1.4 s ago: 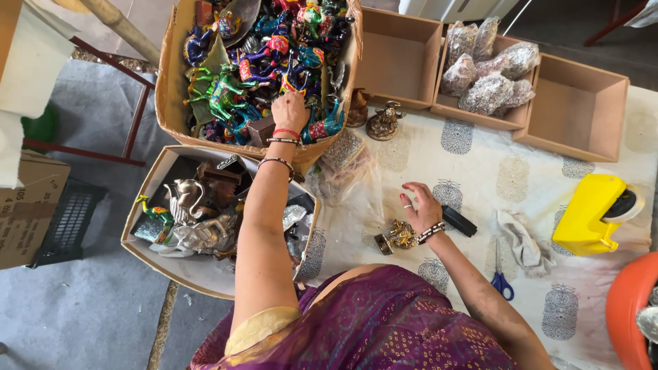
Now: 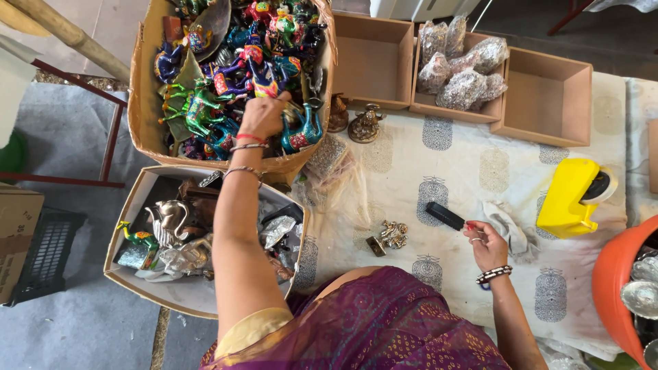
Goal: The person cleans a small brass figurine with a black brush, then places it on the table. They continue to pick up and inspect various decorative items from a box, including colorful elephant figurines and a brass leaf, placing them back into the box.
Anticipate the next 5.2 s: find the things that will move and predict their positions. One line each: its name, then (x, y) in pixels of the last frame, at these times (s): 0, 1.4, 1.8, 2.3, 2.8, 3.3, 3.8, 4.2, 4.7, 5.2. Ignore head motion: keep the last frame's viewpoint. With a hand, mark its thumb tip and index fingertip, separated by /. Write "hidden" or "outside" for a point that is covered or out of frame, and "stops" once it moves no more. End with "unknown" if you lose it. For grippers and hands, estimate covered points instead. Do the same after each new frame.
brass bull figurine: hidden hidden hidden hidden hidden (345, 185) (392, 233) (464, 219) (485, 217) (474, 218)
purple camel figurine with pink saddle: (265, 82) (237, 78) (224, 73) (209, 65) stops
left hand: (277, 108)/(289, 99) (255, 135)/(243, 116) (263, 99)/(265, 95) (267, 117)/(263, 97) (267, 103)/(257, 89) (341, 184)/(334, 159) (351, 171)/(341, 161) (253, 103)/(253, 107) (260, 105)/(260, 107) (261, 102)/(261, 105)
right hand: (470, 228)/(468, 222) (412, 216)/(410, 210) (420, 219)/(417, 213) (410, 225)/(408, 219) (415, 226)/(413, 220) (394, 232)/(399, 194) (413, 237)/(396, 235) (490, 225)/(466, 209) (509, 227)/(484, 206) (499, 225)/(476, 206)

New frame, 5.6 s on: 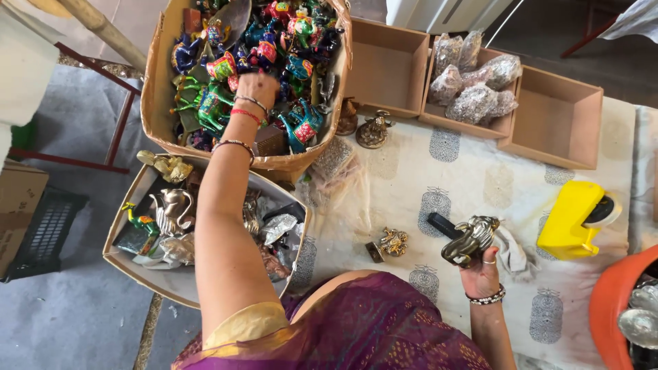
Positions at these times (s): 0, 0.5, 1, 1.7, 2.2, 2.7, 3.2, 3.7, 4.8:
brass bull figurine: (470, 241) (475, 255) (464, 251) (461, 249) (456, 249) (462, 251) (473, 251) (469, 250) (474, 252)
left hand: (269, 87)/(273, 89) (266, 106)/(264, 108) (265, 108)/(265, 100) (262, 106)/(264, 101) (269, 111)/(273, 107) (267, 111)/(272, 105) (261, 113)/(261, 104) (267, 114)/(268, 112) (272, 105)/(269, 105)
right hand: (497, 251)/(474, 228) (503, 264)/(483, 240) (493, 257)/(470, 232) (489, 255)/(466, 239) (483, 255)/(464, 243) (491, 258)/(470, 234) (502, 259)/(479, 238) (498, 257)/(475, 235) (504, 259)/(480, 236)

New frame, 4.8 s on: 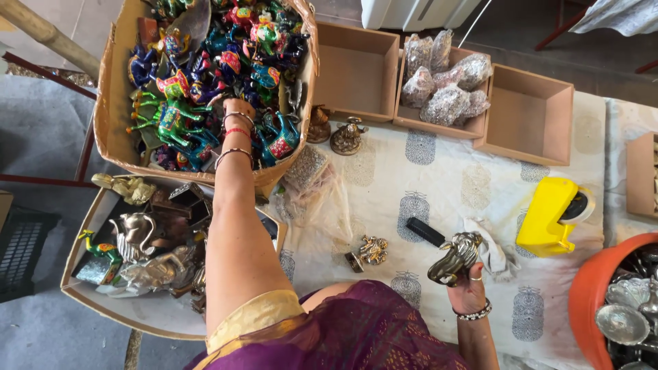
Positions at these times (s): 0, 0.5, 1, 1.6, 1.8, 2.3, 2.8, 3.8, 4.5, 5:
brass bull figurine: (455, 258) (445, 243) (221, 237) (204, 253) stops
green camel figurine: (170, 121) (170, 121) (170, 121) (170, 121) (170, 121) (161, 117) (178, 131) stops
left hand: (246, 115)/(244, 115) (264, 131)/(255, 126) (232, 251)/(213, 220) (181, 167)/(164, 160) (179, 130)/(154, 119) (206, 125)/(177, 107) (220, 79)/(197, 63) (248, 83)/(248, 81) (209, 72)/(199, 72) (211, 77)/(191, 74)
right hand: (483, 266)/(460, 243) (475, 253)/(449, 231) (293, 275)/(279, 253) (390, 230)/(386, 226) (409, 226)/(404, 229) (400, 227)/(396, 232) stops

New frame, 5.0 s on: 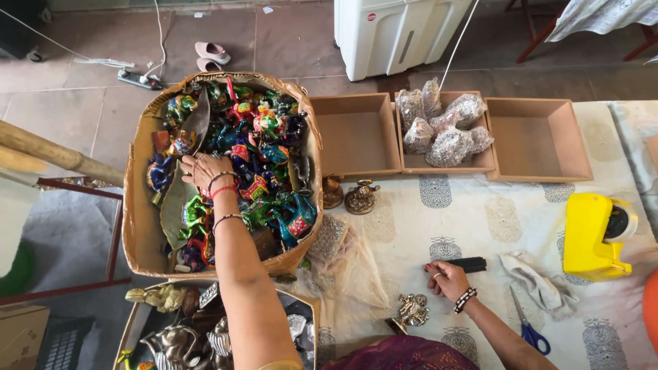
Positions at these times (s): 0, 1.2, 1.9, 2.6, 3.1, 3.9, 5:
green brass leaf tray: (176, 208) (176, 208) (176, 208) (176, 208) (176, 208) (187, 200) (271, 158)
green camel figurine: (193, 216) (193, 216) (193, 216) (193, 216) (198, 212) (277, 209) (277, 209)
silver animal figurine: hidden (214, 164) (136, 276) (165, 340) (163, 359) stops
left hand: (218, 158)/(200, 161) (229, 167)/(209, 159) (143, 272)/(132, 268) (180, 293)/(158, 293) (211, 210)/(185, 218) (188, 224)/(174, 227) (247, 173)/(245, 168)

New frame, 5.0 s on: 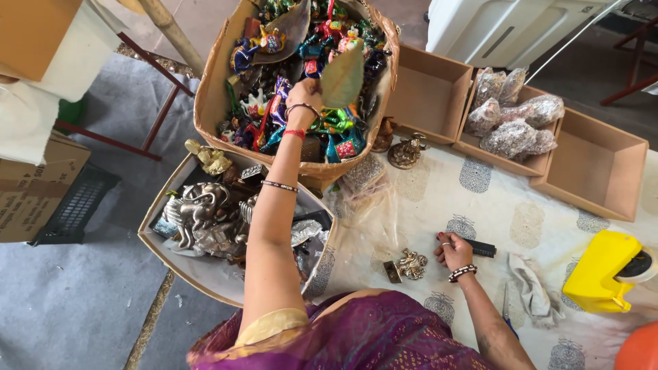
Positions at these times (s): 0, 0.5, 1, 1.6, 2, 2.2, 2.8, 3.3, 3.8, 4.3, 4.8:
white elephant figurine: (255, 104) (255, 104) (255, 104) (247, 92) (236, 89) (229, 87) (238, 94) stops
left hand: (314, 85)/(313, 81) (228, 112)/(224, 111) (242, 114)/(239, 113) (259, 100)/(260, 90) (253, 99)/(254, 92) (253, 97)/(239, 91) (267, 89)/(269, 86) (272, 100)/(264, 85) (268, 90)/(266, 83) (270, 96)/(267, 94) (263, 92)/(262, 93)

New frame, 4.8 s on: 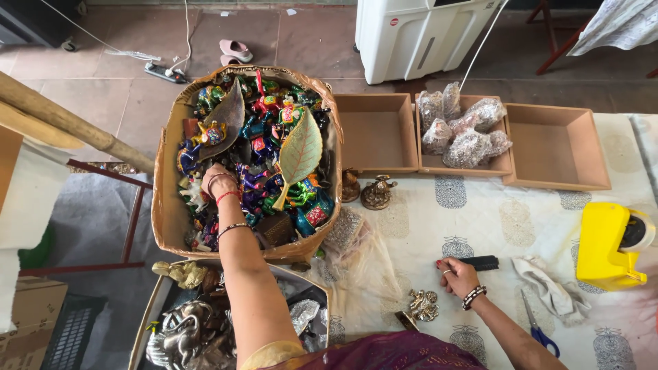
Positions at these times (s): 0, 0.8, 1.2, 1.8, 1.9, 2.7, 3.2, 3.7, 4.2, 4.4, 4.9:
dark leaf tray with elephant: (222, 123) (222, 123) (222, 123) (222, 123) (222, 123) (222, 123) (222, 123) (222, 123) (222, 121) (226, 123) (256, 128)
dark brass animal figurine: hidden (205, 186) (177, 261) (214, 339) (215, 358) stops
left hand: (224, 173)/(223, 174) (203, 186)/(189, 187) (154, 258)/(154, 266) (232, 294)/(218, 288) (236, 270)/(224, 263) (251, 160)/(245, 158) (247, 158)/(241, 157) (233, 144)/(235, 150) (218, 142)/(232, 144) (221, 147)/(232, 148) (249, 140)/(257, 149)

